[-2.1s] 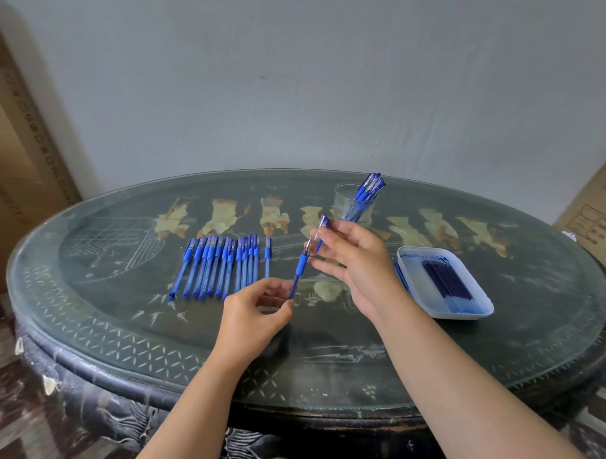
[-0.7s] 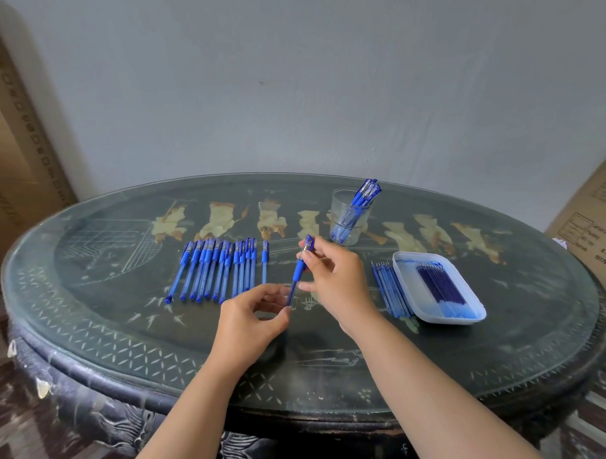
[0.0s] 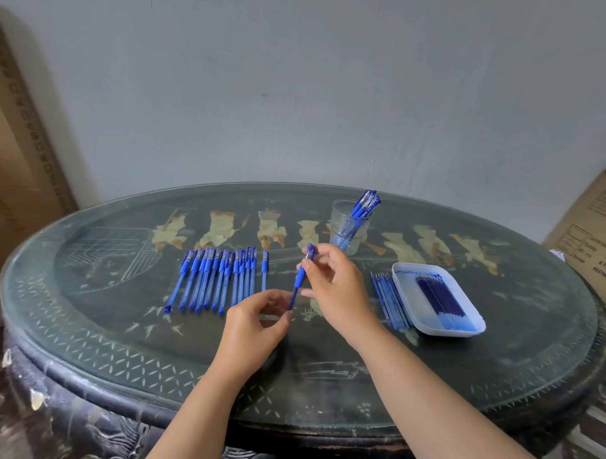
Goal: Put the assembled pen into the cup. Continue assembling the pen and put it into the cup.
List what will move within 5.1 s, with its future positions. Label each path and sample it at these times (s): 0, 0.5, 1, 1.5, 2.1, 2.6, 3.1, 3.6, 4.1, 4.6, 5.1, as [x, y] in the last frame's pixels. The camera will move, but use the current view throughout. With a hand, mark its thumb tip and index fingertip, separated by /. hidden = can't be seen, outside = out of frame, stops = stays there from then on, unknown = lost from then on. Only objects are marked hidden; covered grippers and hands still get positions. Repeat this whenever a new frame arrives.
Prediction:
blue gel pen: [297, 287] [385, 188] [358, 215] hidden hidden hidden hidden hidden hidden hidden hidden
clear and blue pen cap: [309, 255] [408, 169] [371, 194] hidden hidden hidden hidden hidden hidden hidden hidden
blue gel pen: [264, 272] [264, 272] [264, 272] [264, 272] [264, 272] [274, 271] [346, 316] [349, 321] [341, 320] [350, 313] [354, 311]
clear and blue pen cap: [265, 256] [265, 256] [265, 256] [265, 256] [265, 256] [267, 254] [318, 298] [317, 316] [316, 317] [321, 311] [313, 317]
left hand: [289, 319]/[296, 303] [267, 291]/[272, 280] [268, 288]/[270, 277] [260, 285]/[265, 275] [249, 284]/[253, 272] [246, 285]/[252, 272] [309, 321]/[312, 291] [311, 324]/[314, 317] [312, 321]/[312, 320] [295, 303]/[296, 323] [305, 325]/[306, 315]
right hand: [306, 264]/[303, 256] [402, 176]/[415, 162] [367, 193]/[374, 190] [356, 203]/[361, 197] [261, 275]/[272, 278] [272, 275]/[276, 289] [354, 328]/[358, 328] [344, 323]/[339, 317] [337, 318]/[329, 321] [345, 314]/[341, 312] [346, 315]/[341, 309]

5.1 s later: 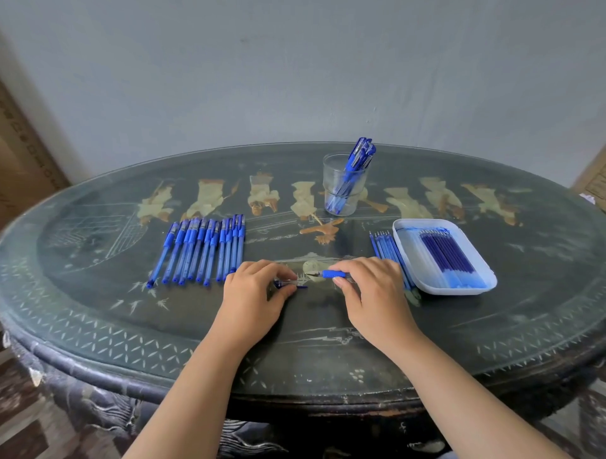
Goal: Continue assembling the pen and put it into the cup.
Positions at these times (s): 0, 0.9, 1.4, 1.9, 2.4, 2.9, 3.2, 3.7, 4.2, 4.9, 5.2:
blue gel pen: [346, 274] [337, 280] [337, 279] [337, 279] [342, 275] [342, 276] [342, 275] [323, 275] [314, 270] [303, 273] [262, 244]
small silver pen tip cone: [313, 274] [305, 279] [306, 278] [303, 278] [288, 272] [288, 291] hidden hidden hidden hidden [287, 288]
pale blue pen refill: hidden hidden hidden hidden [305, 272] [305, 274] [305, 272] [320, 229] [328, 220] [372, 154] [374, 241]
left hand: [295, 291]/[295, 281] [310, 280]/[306, 268] [308, 279]/[304, 275] [309, 292]/[304, 265] [284, 277]/[288, 272] [284, 297]/[294, 292] [286, 295]/[293, 282] [322, 295]/[315, 281] [308, 291]/[307, 279] [296, 289]/[296, 279] [263, 260]/[259, 249]
right hand: [339, 279]/[333, 273] [328, 284]/[322, 277] [328, 283]/[323, 276] [329, 282]/[324, 274] [333, 278]/[329, 273] [335, 279]/[328, 273] [334, 278]/[329, 272] [317, 262]/[316, 255] [321, 230]/[314, 227] [389, 133]/[385, 112] [366, 229]/[367, 212]

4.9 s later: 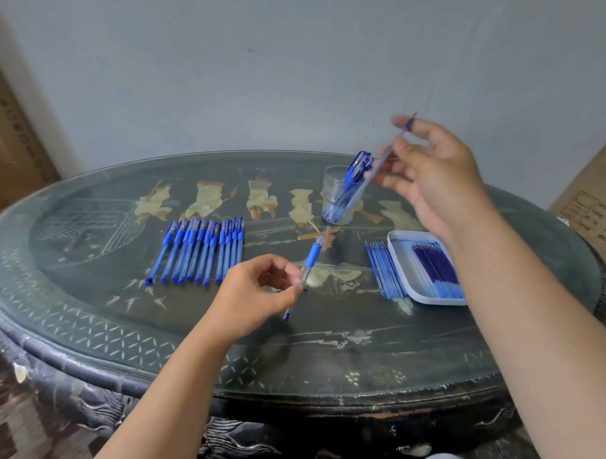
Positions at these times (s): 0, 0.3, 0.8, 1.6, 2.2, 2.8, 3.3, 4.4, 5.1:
blue gel pen: [304, 277] [264, 247] [267, 252] [269, 253] [271, 257] [272, 256] [280, 263] [287, 267] [272, 259]
pale blue pen refill: [376, 167] [369, 250] [372, 268] [374, 274] [373, 270] [373, 270] hidden hidden hidden
dark blue pen refill: hidden hidden hidden hidden hidden hidden [357, 212] [310, 188] [272, 255]
left hand: [297, 292]/[297, 282] [265, 262]/[262, 252] [267, 265]/[264, 256] [269, 269]/[266, 259] [271, 271]/[268, 262] [272, 271]/[269, 262] [279, 282]/[277, 272] [282, 286]/[281, 275] [271, 277]/[268, 265]
right hand: [393, 149]/[391, 130] [363, 238]/[364, 223] [363, 256]/[364, 242] [369, 257]/[363, 248] [437, 276]/[424, 267] [433, 271]/[434, 277] [352, 227]/[349, 221] [305, 206]/[306, 200] [283, 294]/[283, 286]

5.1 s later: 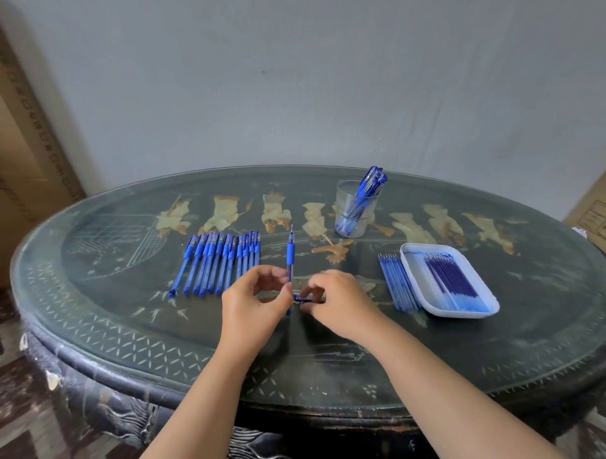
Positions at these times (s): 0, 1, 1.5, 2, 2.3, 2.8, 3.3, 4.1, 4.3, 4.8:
clear and blue pen cap: [304, 299] [304, 299] [304, 299] [304, 299] [304, 299] [304, 299] [304, 299] [302, 296] [329, 254] [308, 231]
small silver pen tip cone: [303, 302] [301, 240] [302, 239] [303, 241] [303, 240] [303, 241] [302, 242] [291, 234] [297, 236] hidden
left hand: [288, 290]/[286, 278] [292, 294]/[291, 282] [293, 295]/[291, 284] [293, 294]/[291, 283] [293, 295]/[293, 282] [297, 294]/[298, 281] [296, 294]/[297, 280] [291, 290]/[289, 277] [294, 293]/[293, 281] [298, 295]/[298, 282]
right hand: [300, 306]/[300, 298] [291, 241]/[300, 242] [291, 233]/[299, 234] [298, 239]/[299, 241] [305, 244]/[294, 240] [300, 241]/[300, 240] [293, 238]/[305, 235] [303, 296]/[298, 286] [324, 256]/[322, 247] [300, 233]/[302, 229]

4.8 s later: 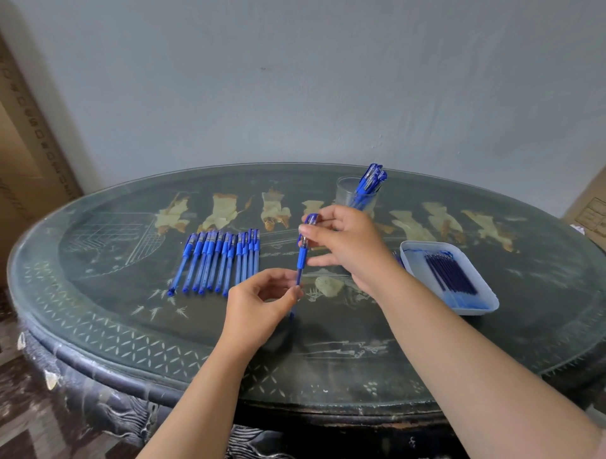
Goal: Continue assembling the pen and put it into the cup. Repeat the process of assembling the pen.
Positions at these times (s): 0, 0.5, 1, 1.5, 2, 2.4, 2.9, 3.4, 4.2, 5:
blue gel pen: [299, 274] [300, 273] [303, 263] [383, 154] [358, 192] hidden hidden hidden hidden hidden
clear and blue pen cap: [309, 228] [306, 233] [311, 228] [403, 133] [371, 168] hidden hidden hidden hidden hidden
blue gel pen: [256, 257] [256, 257] [256, 257] [256, 257] [256, 257] [256, 257] [256, 257] [262, 256] [337, 299] [342, 300]
clear and blue pen cap: [257, 235] [257, 235] [257, 235] [257, 235] [257, 235] [257, 235] [257, 235] [254, 234] [301, 295] [308, 299]
left hand: [299, 293]/[298, 279] [299, 294]/[300, 279] [301, 283]/[304, 269] [256, 257]/[261, 252] [258, 256]/[264, 253] [252, 257]/[258, 252] [203, 261]/[207, 251] [207, 261]/[211, 250] [297, 301]/[301, 288] [309, 299]/[311, 303]
right hand: [300, 231]/[302, 226] [298, 243]/[301, 238] [308, 248]/[309, 234] [401, 147]/[410, 128] [374, 169]/[371, 171] [371, 182]/[369, 166] [257, 259]/[260, 267] [265, 255]/[271, 266] [353, 302]/[353, 303] [333, 303]/[332, 301]

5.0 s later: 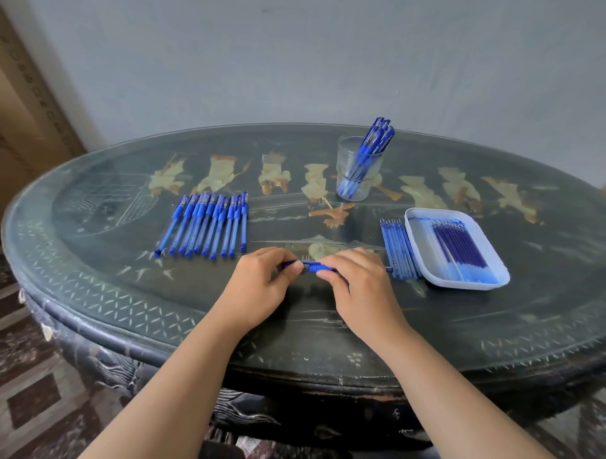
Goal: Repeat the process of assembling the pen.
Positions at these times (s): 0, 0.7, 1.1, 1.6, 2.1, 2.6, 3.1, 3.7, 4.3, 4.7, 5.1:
blue gel pen: [333, 269] [355, 262] [350, 258] [343, 264] [338, 265] [339, 264] [338, 264] [337, 265] [344, 261] stops
clear and blue pen cap: [294, 266] [275, 243] [293, 266] stops
small silver pen tip cone: hidden [320, 255] [317, 249] [309, 260] [304, 261] [304, 259] [305, 261] [300, 259] [291, 262] [293, 270] hidden
left hand: [298, 265]/[299, 270] [266, 237]/[270, 268] [293, 271]/[296, 263] [308, 271]/[307, 252] [311, 266]/[305, 259] [314, 267]/[307, 245] [302, 263]/[299, 259] [302, 269]/[299, 253] [285, 269]/[294, 264] [296, 276]/[300, 264] [299, 280]/[296, 260]
right hand: [323, 271]/[322, 269] [341, 261]/[339, 258] [337, 259]/[334, 253] [329, 266]/[324, 260] [325, 267]/[321, 261] [326, 265]/[322, 259] [323, 267]/[321, 260] [324, 265]/[320, 259] [333, 261]/[330, 255] stops

